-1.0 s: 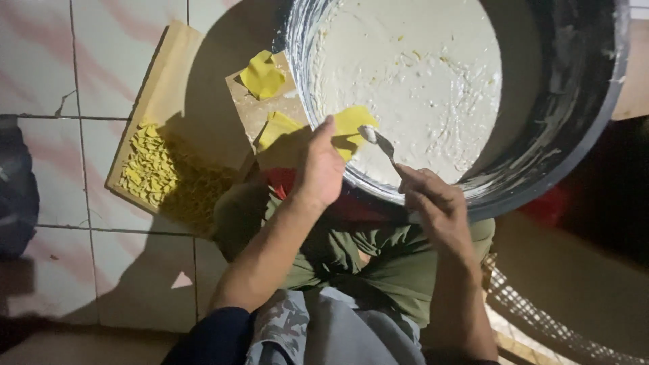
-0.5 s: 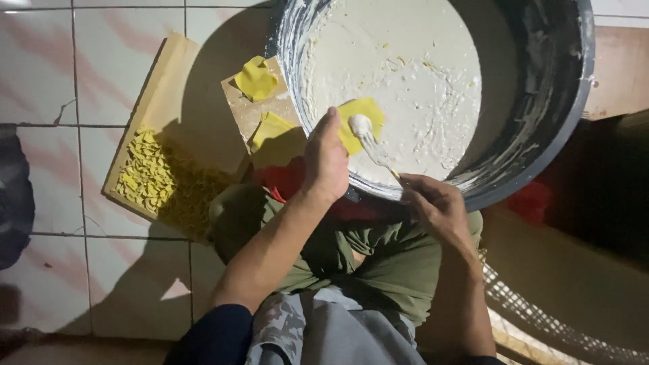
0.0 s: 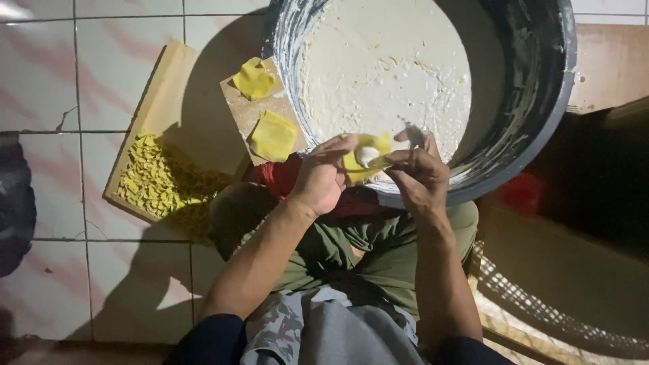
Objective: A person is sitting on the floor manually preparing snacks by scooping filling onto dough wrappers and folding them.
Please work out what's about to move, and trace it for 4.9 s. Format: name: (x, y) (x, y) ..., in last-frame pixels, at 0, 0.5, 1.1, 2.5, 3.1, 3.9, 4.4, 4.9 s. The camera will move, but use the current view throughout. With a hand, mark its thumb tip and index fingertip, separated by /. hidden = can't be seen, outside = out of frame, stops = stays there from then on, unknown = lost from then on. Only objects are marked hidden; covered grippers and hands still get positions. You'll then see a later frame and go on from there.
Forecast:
metal fork: (416, 142) (425, 152) (420, 141) (395, 142) (406, 127) (320, 93) (325, 90) (319, 96)
yellow dough wrapper: (366, 156) (380, 169) (361, 182) (145, 114) (155, 120) (145, 125) stops
left hand: (351, 133)/(364, 136) (366, 177)/(366, 169) (353, 183)/(358, 179) (146, 116)/(146, 116) (154, 123)/(158, 122) (248, 136)/(243, 123) (275, 150)/(277, 152) (274, 154)/(272, 159)
right hand: (384, 169)/(391, 157) (388, 174)/(394, 164) (368, 182)/(389, 151) (377, 154)/(392, 140) (381, 158)/(399, 140) (318, 124)/(316, 115) (321, 124)/(318, 115) (317, 129)/(314, 118)

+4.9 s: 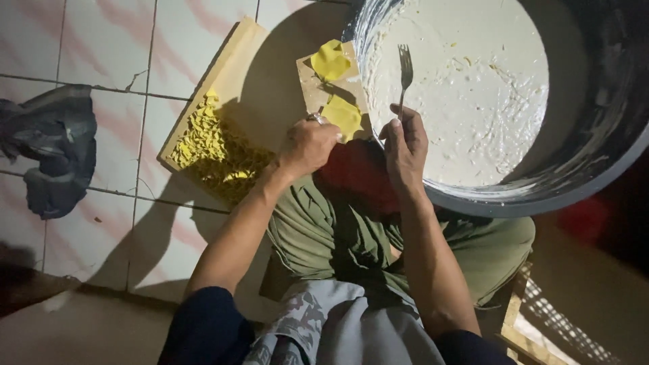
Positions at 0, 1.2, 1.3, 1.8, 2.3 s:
metal fork: (404, 85) (375, 87) (365, 95) (380, 83) (426, 93)
yellow dough wrapper: (341, 118) (343, 111) (341, 111) (309, 107) (294, 108)
left hand: (337, 140)/(333, 144) (339, 126)/(340, 124) (341, 127)/(342, 123) (287, 100)/(290, 98) (285, 99)/(286, 106)
right hand: (396, 119)/(392, 107) (349, 132)/(363, 117) (342, 139)/(358, 119) (360, 130)/(374, 115) (428, 133)/(427, 115)

